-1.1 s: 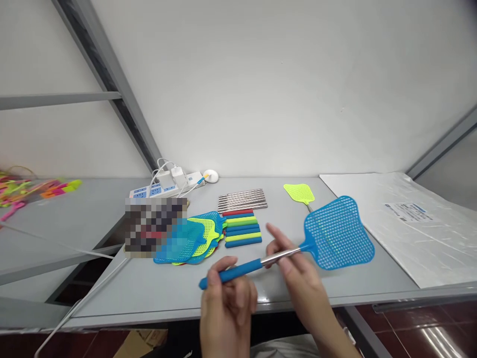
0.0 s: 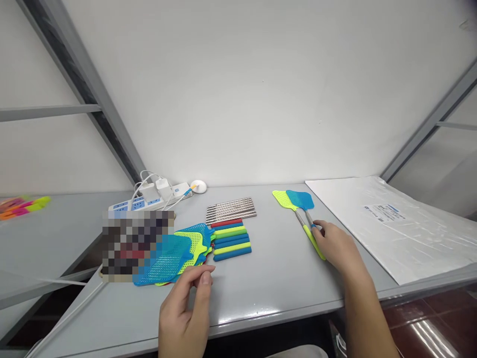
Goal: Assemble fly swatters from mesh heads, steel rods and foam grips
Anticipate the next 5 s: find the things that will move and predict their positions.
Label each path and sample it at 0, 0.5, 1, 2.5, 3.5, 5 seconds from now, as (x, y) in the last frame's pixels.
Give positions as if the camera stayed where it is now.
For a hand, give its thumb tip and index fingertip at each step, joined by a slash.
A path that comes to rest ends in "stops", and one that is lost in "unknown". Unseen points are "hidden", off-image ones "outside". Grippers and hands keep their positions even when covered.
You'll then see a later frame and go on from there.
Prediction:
blue foam grip: (232, 254) (232, 254) (232, 254) (236, 265) (172, 324) (214, 350)
steel rod: hidden hidden hidden (231, 205) (219, 235) (283, 272)
left hand: (205, 274)/(209, 273) (187, 274)/(190, 272) (190, 274)/(190, 271) (230, 275)/(230, 270) (166, 327)/(183, 306) (220, 348)/(230, 321)
right hand: (317, 228)/(313, 225) (325, 241)/(319, 233) (327, 244)/(321, 237) (225, 206)/(225, 202) (216, 232)/(216, 234) (281, 270)/(277, 264)

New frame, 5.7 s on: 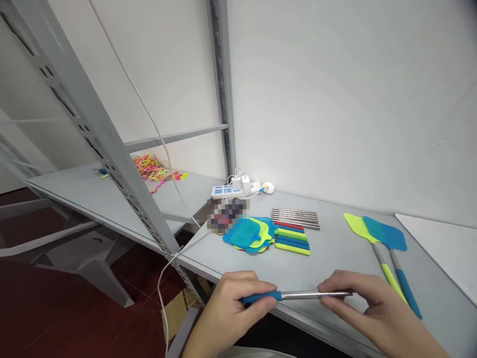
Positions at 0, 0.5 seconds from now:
blue foam grip: (260, 297) (248, 288)
steel rod: (309, 294) (280, 291)
left hand: (275, 298)/(281, 294) (242, 264)/(258, 278)
right hand: (323, 300)/(320, 295) (301, 296)/(281, 296)

